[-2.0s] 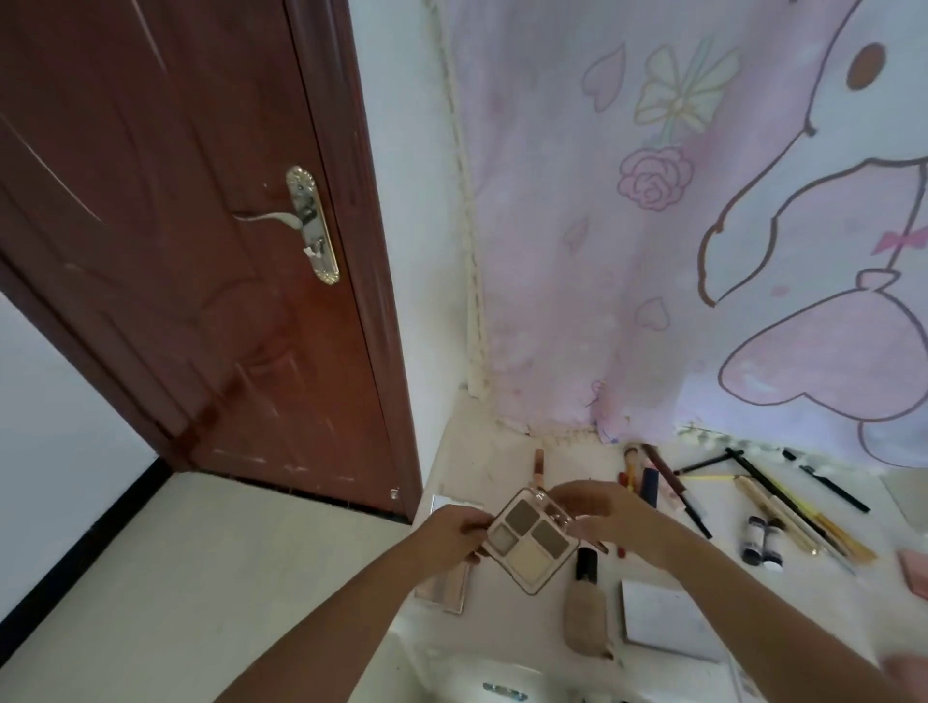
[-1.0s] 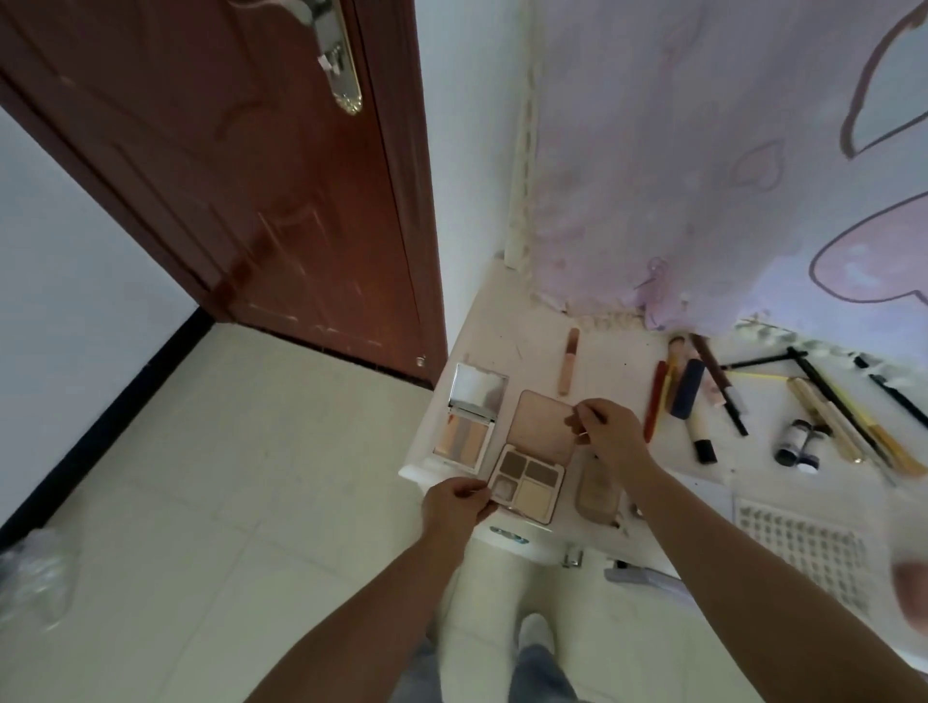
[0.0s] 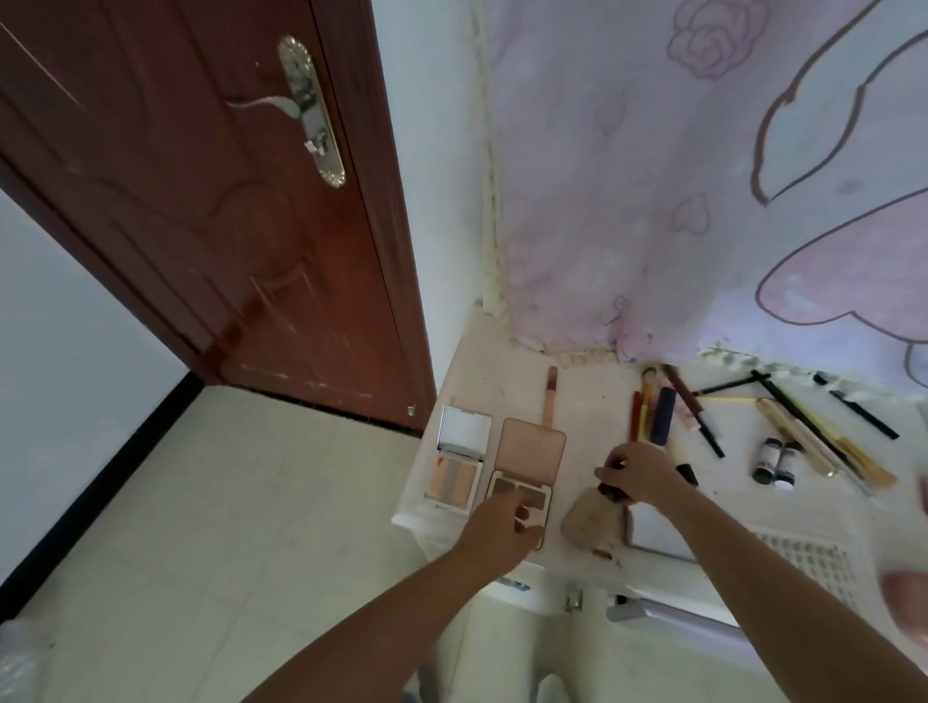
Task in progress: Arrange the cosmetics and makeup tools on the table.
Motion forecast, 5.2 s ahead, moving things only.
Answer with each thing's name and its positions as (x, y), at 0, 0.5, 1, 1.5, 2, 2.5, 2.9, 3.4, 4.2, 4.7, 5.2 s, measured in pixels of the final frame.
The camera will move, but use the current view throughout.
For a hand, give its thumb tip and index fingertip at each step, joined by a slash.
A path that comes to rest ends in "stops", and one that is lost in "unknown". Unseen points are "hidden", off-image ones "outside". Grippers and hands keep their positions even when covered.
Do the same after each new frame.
beige foundation bottle with round black cap: (596, 515) (595, 403) (582, 345) (571, 323) (554, 281) (553, 252) (556, 259) (551, 252) (535, 270) (535, 272) (534, 298)
left hand: (542, 517)/(536, 489) (588, 413)/(576, 379) (585, 381)/(575, 355) (569, 355)/(547, 316) (550, 311)/(531, 279) (548, 284)/(531, 247) (550, 284)/(536, 247) (548, 282)/(535, 245) (532, 301)/(517, 266) (530, 303)/(514, 268) (529, 325)/(514, 289)
right hand: (591, 469)/(604, 477) (643, 345)/(638, 376) (619, 262)/(612, 317) (615, 316)/(610, 300) (598, 278)/(590, 258) (589, 267)/(587, 241) (606, 229)/(612, 279) (614, 211)/(594, 240) (593, 282)/(583, 253) (594, 277)/(585, 262) (593, 314)/(589, 283)

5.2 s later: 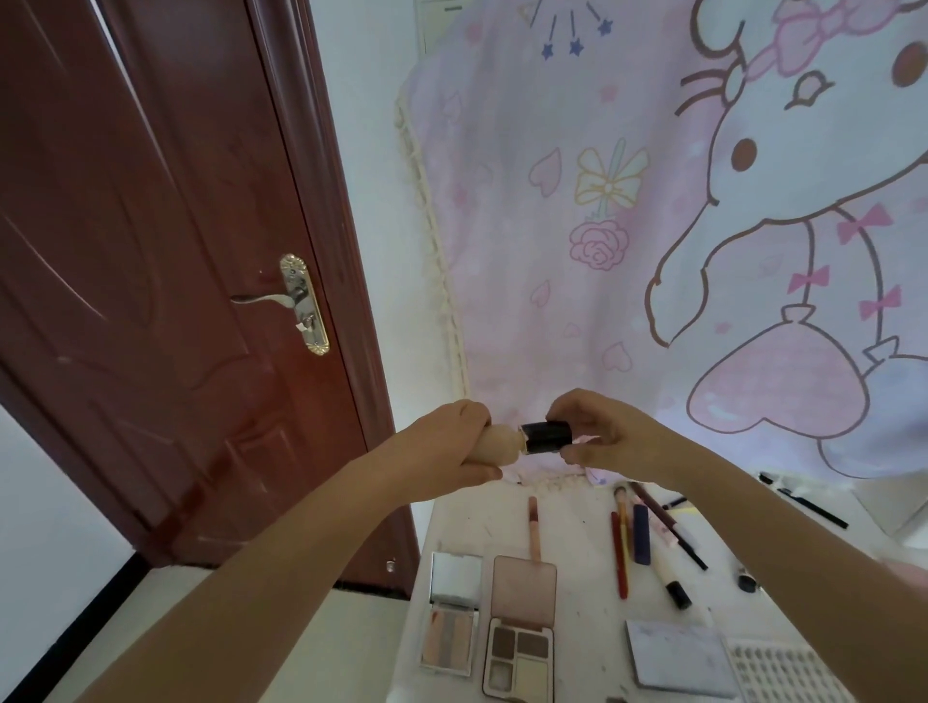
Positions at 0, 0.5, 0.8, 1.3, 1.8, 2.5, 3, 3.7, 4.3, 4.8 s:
beige foundation bottle with round black cap: (508, 442) (513, 460) (522, 477) (544, 557) (577, 622) (574, 625) stops
silver rectangular powder compact: (680, 658) (680, 658) (680, 658) (680, 658) (680, 658) (687, 635) (710, 629) (747, 406) (711, 413) (727, 496)
left hand: (506, 463)/(489, 434) (514, 482)/(499, 450) (524, 501)/(507, 471) (544, 581)/(530, 560) (592, 651)/(581, 626) (596, 644)/(561, 617) (663, 677)/(627, 643) (662, 428)/(649, 376) (632, 444)/(603, 381) (665, 531)/(636, 474)
right hand: (556, 448)/(548, 424) (551, 450)/(543, 415) (566, 468)/(557, 443) (597, 501)/(584, 494) (668, 681)/(656, 623) (659, 689)/(650, 659) (682, 669)/(658, 623) (707, 429)/(675, 389) (683, 412)/(652, 387) (696, 480)/(667, 466)

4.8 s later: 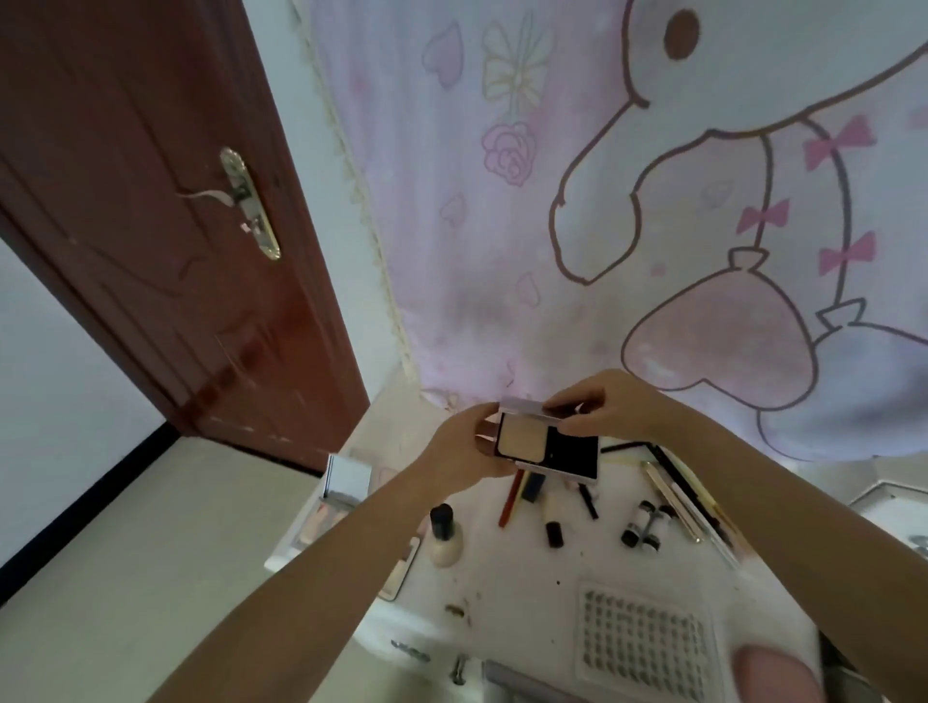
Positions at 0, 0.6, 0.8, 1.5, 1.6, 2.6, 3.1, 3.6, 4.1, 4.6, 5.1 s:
silver rectangular powder compact: (545, 441) (520, 595) stops
clear false eyelash case: (645, 642) (645, 642) (645, 642) (645, 642) (645, 642) (776, 506) (911, 433) (820, 382) (717, 426) (680, 602) (693, 673)
left hand: (511, 468)/(508, 411) (490, 645)/(479, 579) (484, 634)/(478, 596) (500, 618)/(499, 583) (515, 627)/(517, 588) (748, 530)/(697, 408) (898, 422)/(786, 321) (689, 388)/(659, 344) (601, 444)/(599, 392) (604, 628)/(589, 570) (613, 697)/(590, 642)
right hand: (553, 424)/(535, 406) (528, 541)/(531, 557) (530, 540)/(528, 549) (620, 689)/(633, 615) outside/(621, 594) (785, 596)/(717, 439) outside/(829, 353) (884, 323)/(842, 312) (821, 299)/(795, 296) (744, 487)/(734, 498) (740, 555)/(735, 565)

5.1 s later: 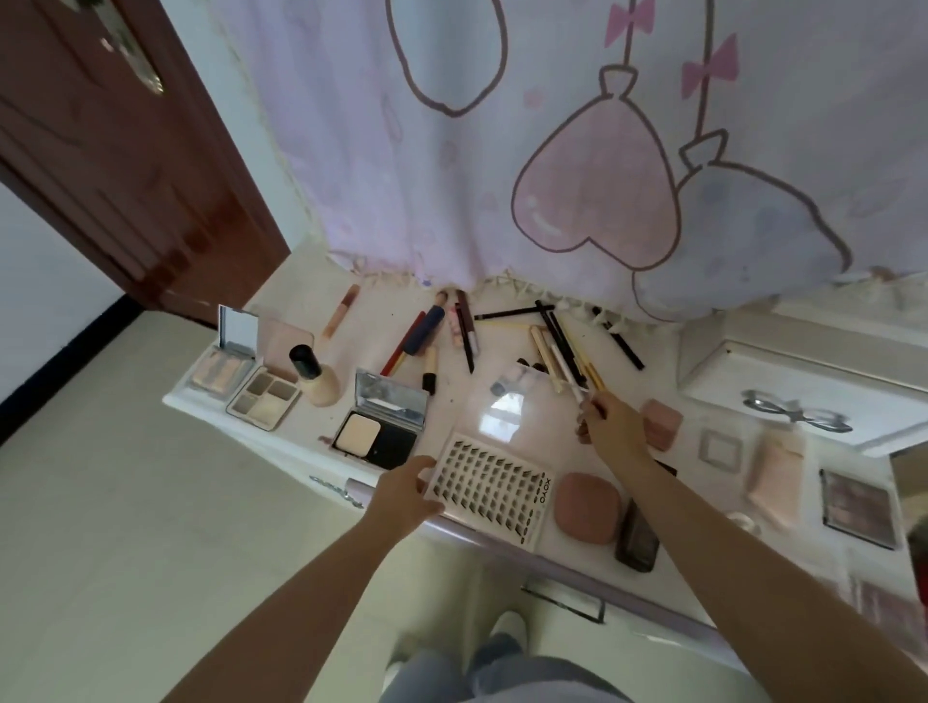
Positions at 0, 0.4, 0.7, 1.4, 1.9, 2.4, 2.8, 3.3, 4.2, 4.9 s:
clear false eyelash case: (492, 480) (485, 499) (470, 523) (484, 484) (494, 488) stops
rounded pink powder compact: (587, 507) (587, 507) (587, 507) (583, 509) (575, 479) (585, 444) (599, 431) (603, 423) (589, 511) (599, 516)
left hand: (443, 503)/(438, 466) (429, 526)/(424, 490) (412, 552)/(408, 510) (431, 510)/(419, 479) (488, 499)/(480, 457) (556, 488)/(559, 411) (564, 463)/(576, 404) (565, 450)/(584, 397) (556, 547)/(555, 498) (557, 522)/(552, 479)
right hand: (587, 402)/(580, 410) (575, 415)/(571, 395) (556, 426)/(548, 416) (559, 488)/(553, 449) (566, 518)/(570, 452) (574, 491)/(570, 414) (591, 471)/(577, 401) (604, 427)/(595, 383) (614, 454)/(603, 460) (643, 466)/(660, 476)

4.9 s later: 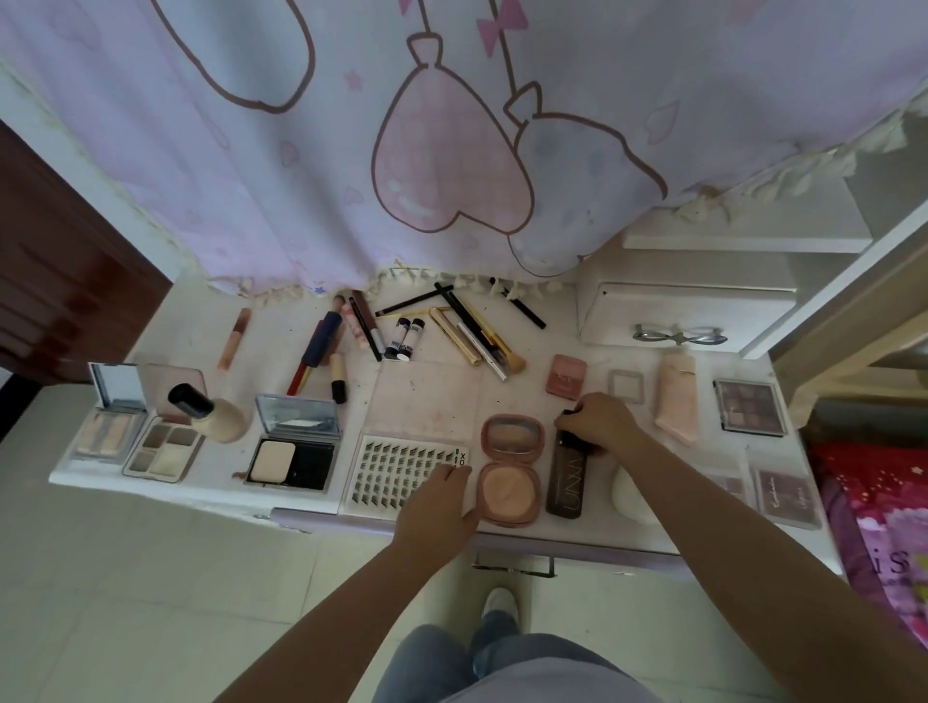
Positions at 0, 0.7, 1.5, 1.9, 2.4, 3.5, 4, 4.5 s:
dark square foundation bottle: (567, 470) (543, 539) (596, 454) (594, 436) (614, 462) (584, 462) stops
white oval bottle with shiny cap: (631, 496) (631, 496) (631, 496) (631, 496) (631, 496) (668, 474) (717, 367) (728, 318)
left hand: (482, 494)/(473, 454) (532, 545)/(520, 500) (551, 472)/(545, 440) (571, 451)/(561, 437) (586, 497)/(590, 477) (679, 521)/(634, 465) (716, 394)/(691, 356) (715, 334)/(699, 312)
right hand: (557, 419)/(577, 424) (553, 490)/(563, 469) (695, 416)/(660, 370) (645, 403)/(606, 385) (644, 453)/(588, 400) (689, 490)/(652, 461) (716, 319)/(752, 350) (775, 279)/(754, 278)

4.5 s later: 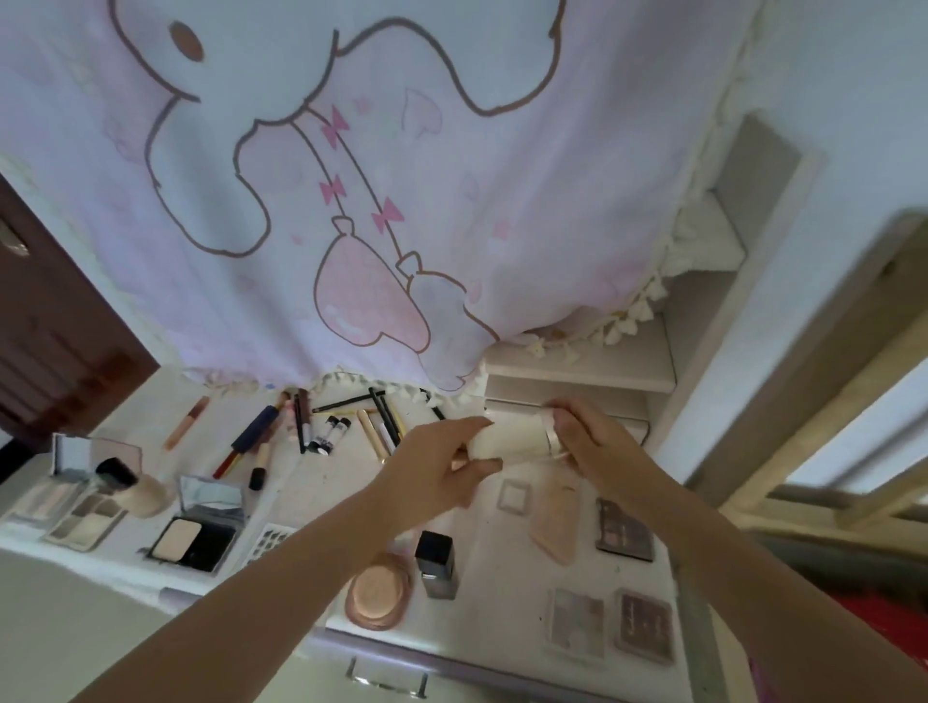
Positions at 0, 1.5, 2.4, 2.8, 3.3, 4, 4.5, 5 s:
white oval bottle with shiny cap: (515, 438) (464, 456) (505, 596) (490, 586) stops
frosted clear square palette: (576, 623) (576, 623) (576, 623) (576, 623) (576, 623) (578, 645) (634, 646) (626, 603)
left hand: (502, 450)/(500, 431) (433, 451)/(455, 455) (461, 641)/(456, 620) (435, 668)/(437, 614) (418, 681)/(433, 619) (550, 702)/(506, 614) (635, 699)/(569, 607) (606, 619)/(575, 577)
right hand: (550, 409)/(534, 407) (528, 441)/(487, 411) (506, 608)/(502, 530) (498, 588)/(483, 533) (549, 620)/(552, 550) (578, 688)/(562, 638) (657, 686)/(629, 651) (651, 643)/(588, 580)

